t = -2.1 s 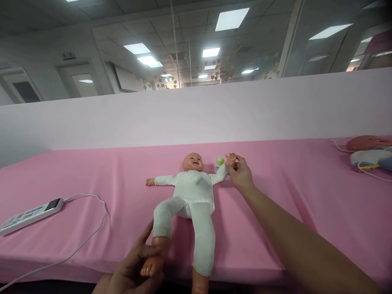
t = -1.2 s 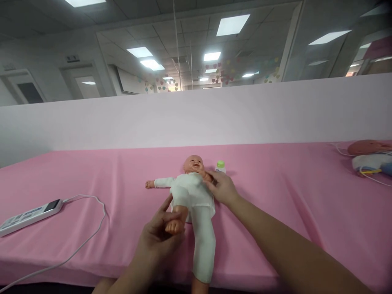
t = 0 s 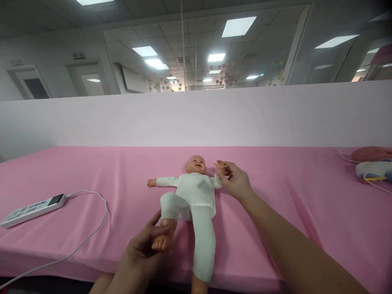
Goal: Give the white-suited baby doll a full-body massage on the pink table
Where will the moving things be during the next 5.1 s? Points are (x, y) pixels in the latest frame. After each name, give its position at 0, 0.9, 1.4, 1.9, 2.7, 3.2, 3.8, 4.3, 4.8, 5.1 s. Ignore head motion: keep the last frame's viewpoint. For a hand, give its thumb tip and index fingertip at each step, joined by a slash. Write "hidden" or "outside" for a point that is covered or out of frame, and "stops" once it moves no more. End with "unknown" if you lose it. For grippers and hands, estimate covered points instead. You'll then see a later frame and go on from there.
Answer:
left hand: (172, 248)/(169, 231) (171, 256)/(168, 236) unknown
right hand: (220, 172)/(220, 163) (206, 184)/(208, 181) (234, 178)/(237, 177) (224, 174)/(226, 164) (205, 191)/(206, 190) (231, 176)/(234, 174) (219, 173)/(223, 165) (204, 195)/(198, 192) (232, 171)/(235, 164) (235, 180)/(238, 179)

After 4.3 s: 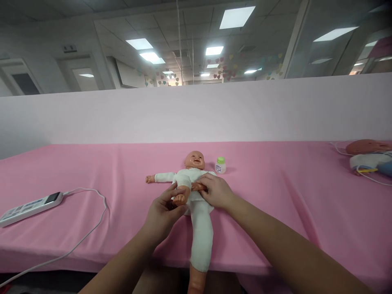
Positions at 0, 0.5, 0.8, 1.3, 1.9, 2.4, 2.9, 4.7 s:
left hand: (186, 206)/(185, 189) (168, 264)/(169, 244) (170, 280)/(168, 255) (172, 241)/(172, 222) (184, 225)/(183, 212) unknown
right hand: (202, 189)/(196, 186) (229, 165)/(233, 159) (233, 174)/(235, 174) (207, 178)/(204, 167) (203, 184)/(198, 180) (232, 171)/(239, 165) (218, 170)/(219, 165) (244, 178)/(248, 181)

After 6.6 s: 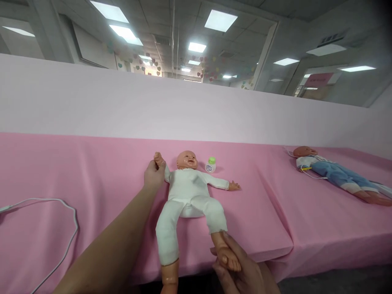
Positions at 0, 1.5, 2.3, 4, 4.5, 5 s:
left hand: (164, 163)/(163, 166) (155, 162)/(156, 167) (179, 173)/(181, 167) (177, 171)/(177, 167) unknown
right hand: (219, 260)/(221, 230) (215, 282)/(211, 254) (202, 217)/(203, 199) (211, 220)/(211, 202) (220, 282)/(215, 250) (219, 247)/(218, 221)

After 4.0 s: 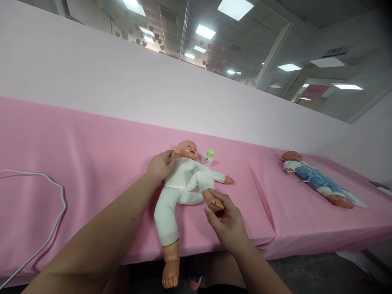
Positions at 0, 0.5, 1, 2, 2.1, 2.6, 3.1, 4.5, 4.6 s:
right hand: (208, 209)/(209, 192) (211, 264)/(210, 236) (214, 233)/(215, 210) unknown

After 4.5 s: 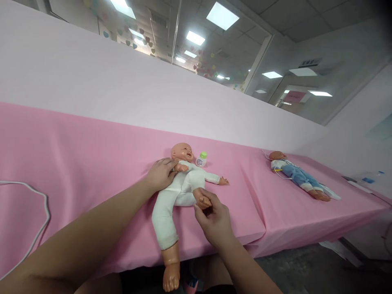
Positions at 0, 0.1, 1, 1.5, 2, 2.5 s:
left hand: (176, 171)/(179, 163) (176, 171)/(180, 164) (151, 153)/(147, 161) (172, 166)/(173, 159) (175, 170)/(178, 164) (140, 153)/(134, 151)
right hand: (198, 208)/(199, 193) (194, 203)/(196, 189) (206, 264)/(199, 240) (204, 217)/(203, 198) (195, 202)/(195, 186) (204, 259)/(202, 233)

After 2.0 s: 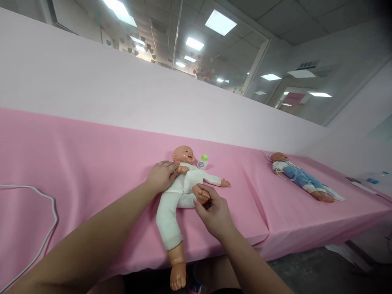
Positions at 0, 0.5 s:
left hand: (177, 172)/(180, 166) (143, 156)/(138, 154)
right hand: (197, 203)/(198, 187) (208, 259)/(205, 234)

